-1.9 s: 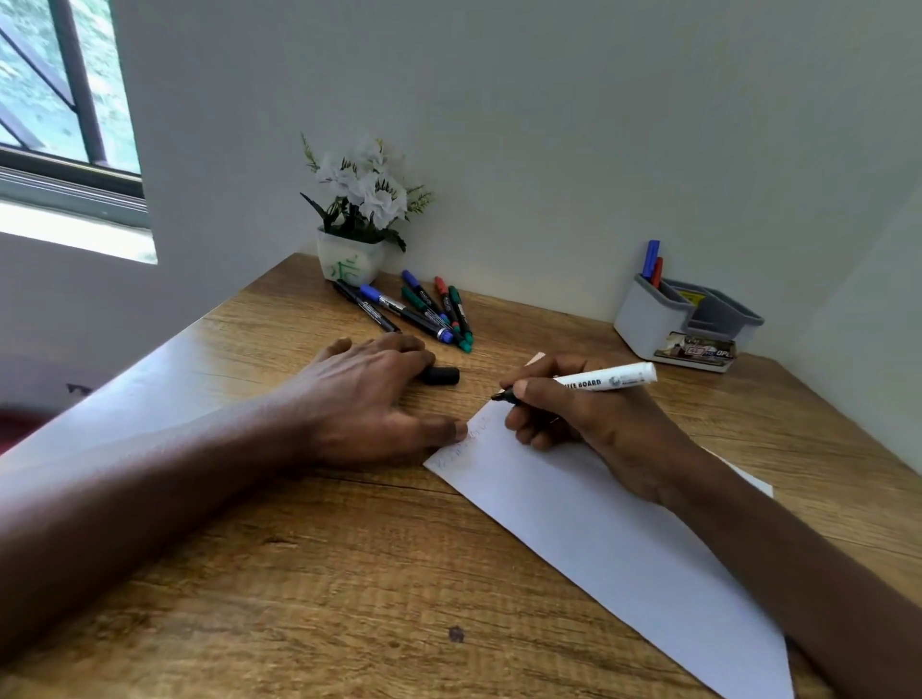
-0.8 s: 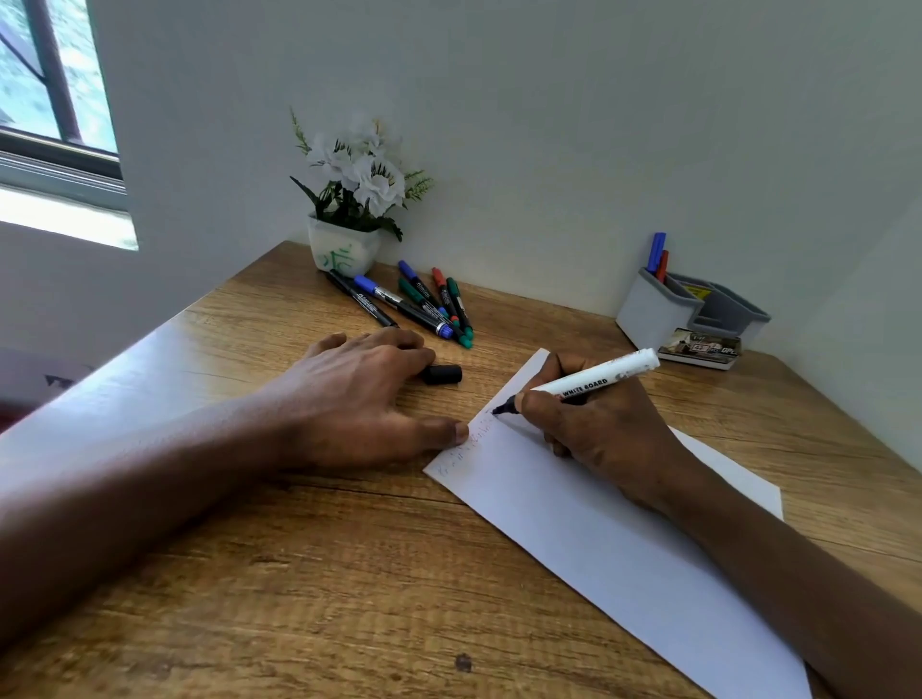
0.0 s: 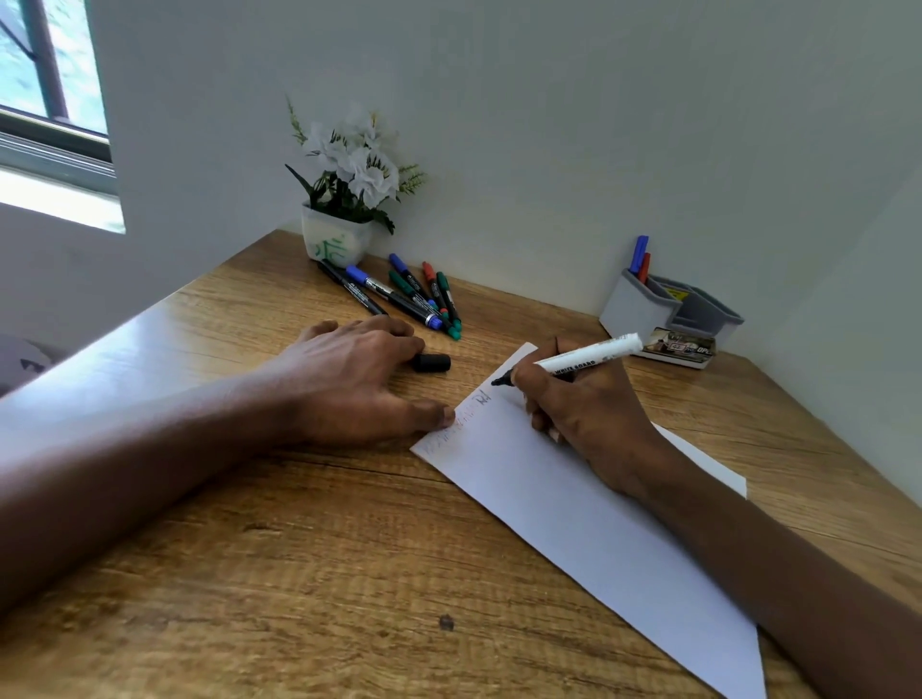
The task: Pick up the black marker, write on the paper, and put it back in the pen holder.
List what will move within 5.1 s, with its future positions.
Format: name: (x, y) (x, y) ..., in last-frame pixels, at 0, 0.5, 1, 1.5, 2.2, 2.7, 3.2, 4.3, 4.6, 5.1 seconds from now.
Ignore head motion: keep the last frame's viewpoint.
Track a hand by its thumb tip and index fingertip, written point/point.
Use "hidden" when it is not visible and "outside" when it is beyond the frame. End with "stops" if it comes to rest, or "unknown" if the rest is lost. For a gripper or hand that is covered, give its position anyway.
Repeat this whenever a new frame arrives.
white-barreled black marker: (571, 360) (568, 369) (566, 367) (565, 362) (571, 360) (576, 357) (588, 344) (568, 343) (557, 350) (609, 292)
black marker cap: (432, 363) (432, 363) (432, 363) (432, 363) (432, 363) (432, 363) (433, 362) (481, 343) (475, 344) (579, 224)
left hand: (455, 408)/(430, 333) (455, 408)/(430, 332) (459, 407)/(434, 333) (462, 406)/(435, 333) (460, 406)/(435, 333) (462, 405)/(436, 333) (457, 369)/(446, 313) (480, 360)/(492, 330) (475, 359)/(482, 333) (490, 360)/(480, 283)
right hand: (511, 372)/(520, 379) (509, 383)/(512, 375) (503, 384)/(523, 389) (506, 380)/(521, 387) (511, 374)/(523, 381) (514, 370)/(528, 377) (561, 336)/(532, 327) (559, 335)/(555, 339) (556, 350)/(538, 350) (625, 317)/(591, 280)

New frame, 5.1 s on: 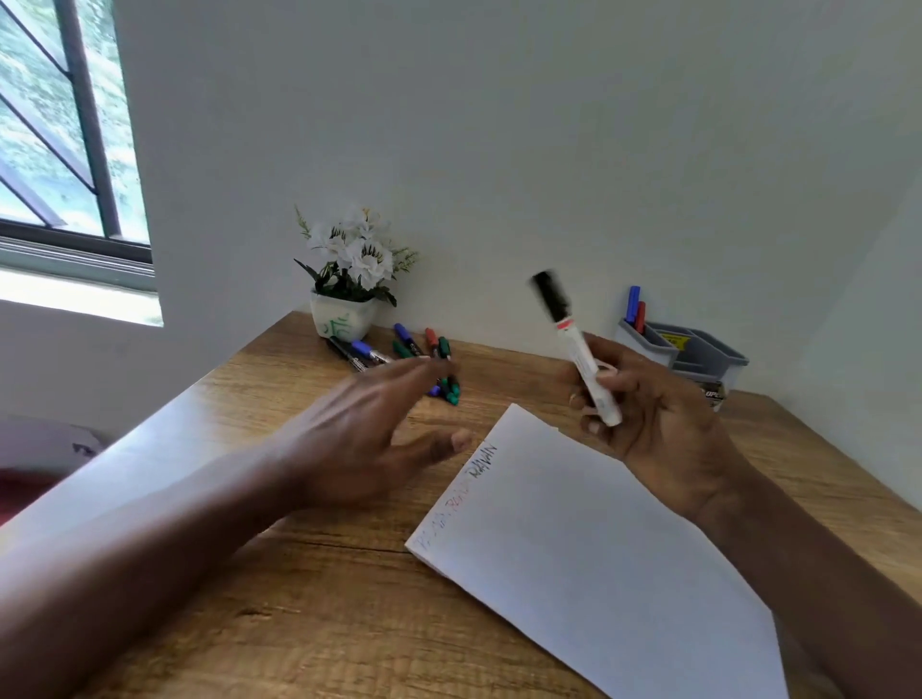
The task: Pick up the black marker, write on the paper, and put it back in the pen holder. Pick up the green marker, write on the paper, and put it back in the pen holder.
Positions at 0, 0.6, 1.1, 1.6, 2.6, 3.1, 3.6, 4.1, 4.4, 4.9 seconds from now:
white-barreled black marker: (582, 357) (673, 321) (663, 302) (645, 333) stops
black marker cap: (549, 295) (653, 269) (680, 258) (642, 311) stops
green marker: (447, 357) (447, 357) (447, 357) (447, 357) (470, 355) (519, 421) (534, 447) (541, 445) (532, 458) (544, 454)
green marker cap: (444, 347) (444, 347) (444, 347) (444, 347) (447, 324) (465, 412) (470, 428) (438, 423) (433, 438) (426, 436)
white paper: (602, 565) (602, 565) (602, 565) (602, 565) (602, 565) (602, 565) (602, 565) (602, 565) (581, 578) (569, 587)
left hand: (469, 434)/(463, 356) (464, 466)/(459, 398) (465, 468)/(462, 396) (465, 468)/(462, 398) (467, 468)/(459, 399) (454, 418)/(465, 369) (456, 433)/(473, 410) (423, 421)/(426, 408) (438, 437)/(422, 404) (447, 465)/(408, 398)
right hand: (602, 380)/(567, 346) (662, 324)/(668, 316) (651, 312)/(664, 308) (654, 303)/(665, 311) (456, 348)/(466, 343) (492, 427)/(487, 421) (492, 438)/(520, 455) (513, 458)/(521, 452) (496, 473)/(498, 437) (533, 418)/(504, 401)

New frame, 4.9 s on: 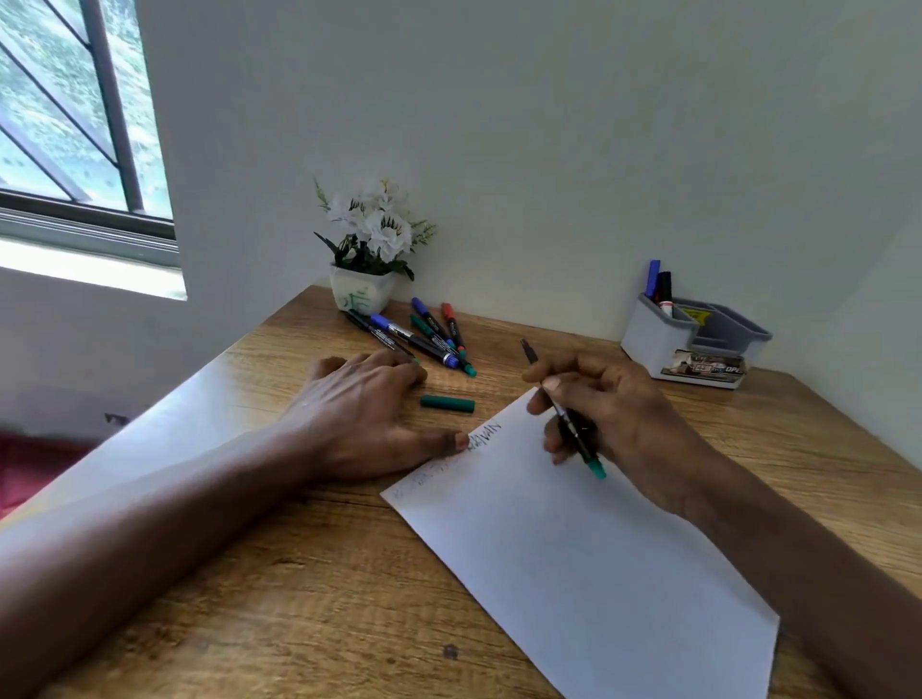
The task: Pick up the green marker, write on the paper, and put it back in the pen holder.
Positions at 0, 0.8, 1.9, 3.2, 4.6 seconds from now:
green marker: (566, 417) (570, 395) (561, 382) stops
right hand: (554, 385)/(525, 368) (510, 414)/(509, 411) (507, 408)/(525, 420) (511, 404)/(525, 416) (518, 399)/(525, 407)

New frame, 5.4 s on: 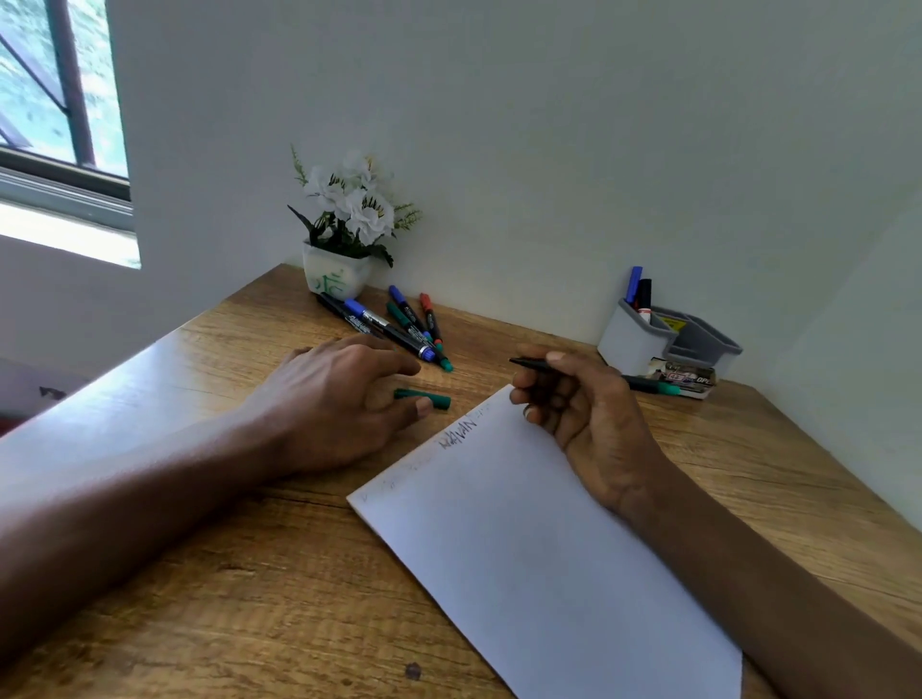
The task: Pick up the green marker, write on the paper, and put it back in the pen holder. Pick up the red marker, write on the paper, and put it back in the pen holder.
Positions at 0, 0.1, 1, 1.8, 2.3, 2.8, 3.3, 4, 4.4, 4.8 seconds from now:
green marker: (594, 376) (597, 376) (581, 386) (590, 372) (598, 355) (699, 259) (642, 305) stops
green marker cap: (422, 399) (424, 398) (461, 372) (492, 344) (625, 283) (725, 219) (642, 286) stops
red marker: (432, 321) (432, 321) (432, 321) (432, 321) (432, 321) (432, 321) (432, 321) (431, 318) (442, 324) (518, 307)
red marker cap: (426, 303) (426, 303) (426, 303) (426, 303) (426, 303) (426, 303) (426, 303) (424, 299) (423, 300) (482, 285)
left hand: (438, 403)/(428, 357) (433, 396)/(436, 356) (454, 377)/(466, 364) (468, 380)/(456, 336) (450, 434)/(429, 356) (447, 437)/(434, 357) (449, 437)/(437, 356) (451, 439)/(431, 358) (449, 439)/(430, 358) (450, 410)/(430, 343)
right hand: (546, 360)/(517, 352) (558, 355)/(516, 348) (559, 383)/(536, 377) (552, 353)/(515, 349) (604, 342)/(601, 302) (696, 262)/(739, 193) (652, 307)/(650, 265) (426, 301)/(437, 299) (419, 311)/(445, 307) (510, 319)/(499, 304)

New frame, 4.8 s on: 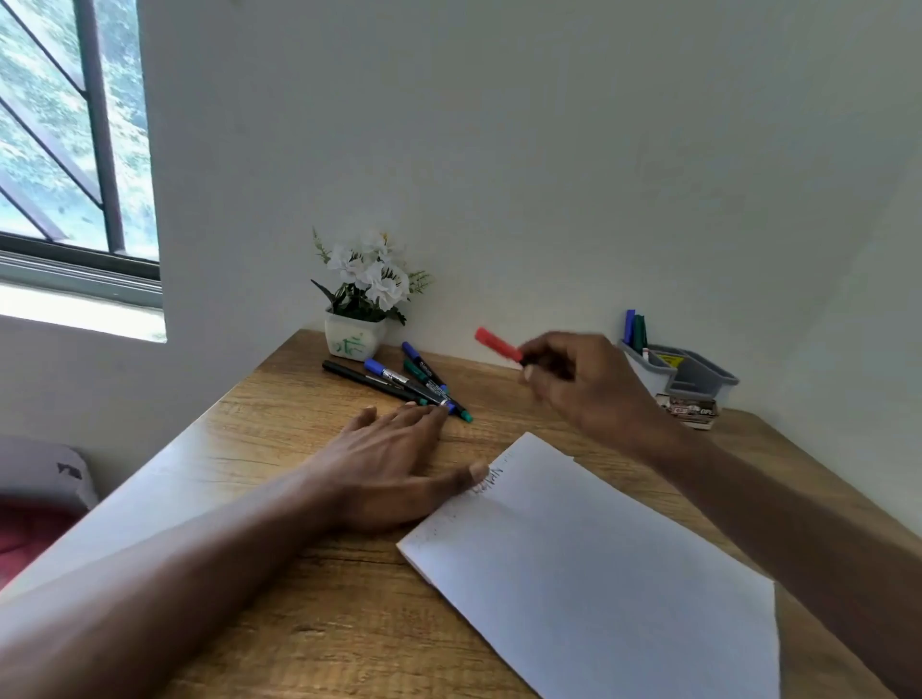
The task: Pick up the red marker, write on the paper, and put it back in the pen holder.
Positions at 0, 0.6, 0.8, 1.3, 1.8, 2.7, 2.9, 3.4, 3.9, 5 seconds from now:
red marker: (533, 362) (570, 472) (569, 479) (580, 446) (549, 474) (594, 418) (570, 411) (572, 417) (565, 414) (568, 409)
red marker cap: (497, 343) (510, 451) (508, 455) (476, 419) (442, 440) stops
left hand: (483, 465)/(452, 398) (512, 455)/(518, 429) (508, 458)/(517, 435) (470, 430)/(476, 403) (445, 444)/(434, 425) (479, 472)/(418, 412) (476, 474)/(417, 410) (478, 472)/(420, 409) stops
right hand: (525, 372)/(515, 359) (534, 471)/(517, 450) (539, 465)/(523, 453) (563, 442)/(533, 422) (520, 480)/(508, 449) (535, 390)/(532, 413) (515, 406)/(503, 426) (518, 435)/(529, 447) (513, 436)/(529, 452) (515, 431)/(534, 446)

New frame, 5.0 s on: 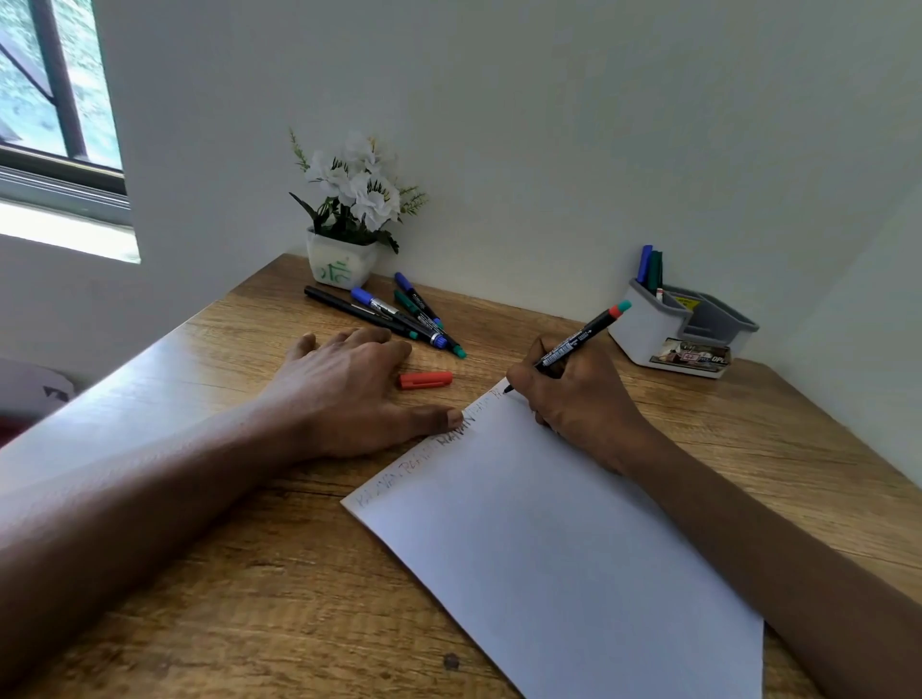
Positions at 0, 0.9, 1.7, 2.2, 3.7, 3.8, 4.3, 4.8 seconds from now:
red marker: (571, 344) (579, 343) (577, 344) (617, 345) (553, 356) (553, 358) (600, 324) (764, 242)
red marker cap: (425, 379) (425, 379) (425, 379) (427, 377) (475, 368) (473, 369) (568, 283) (806, 186)
left hand: (462, 409)/(416, 343) (462, 409)/(416, 342) (464, 407)/(416, 342) (455, 380)/(427, 338) (464, 380)/(466, 365) (465, 382)/(466, 369) (461, 382)/(442, 327) (448, 399)/(438, 340)
right hand: (511, 366)/(531, 383) (515, 365)/(530, 382) (519, 364)/(529, 379) (550, 344)/(542, 346) (502, 351)/(513, 369) (501, 352)/(509, 370) (636, 282)/(575, 282) (764, 226)/(836, 163)

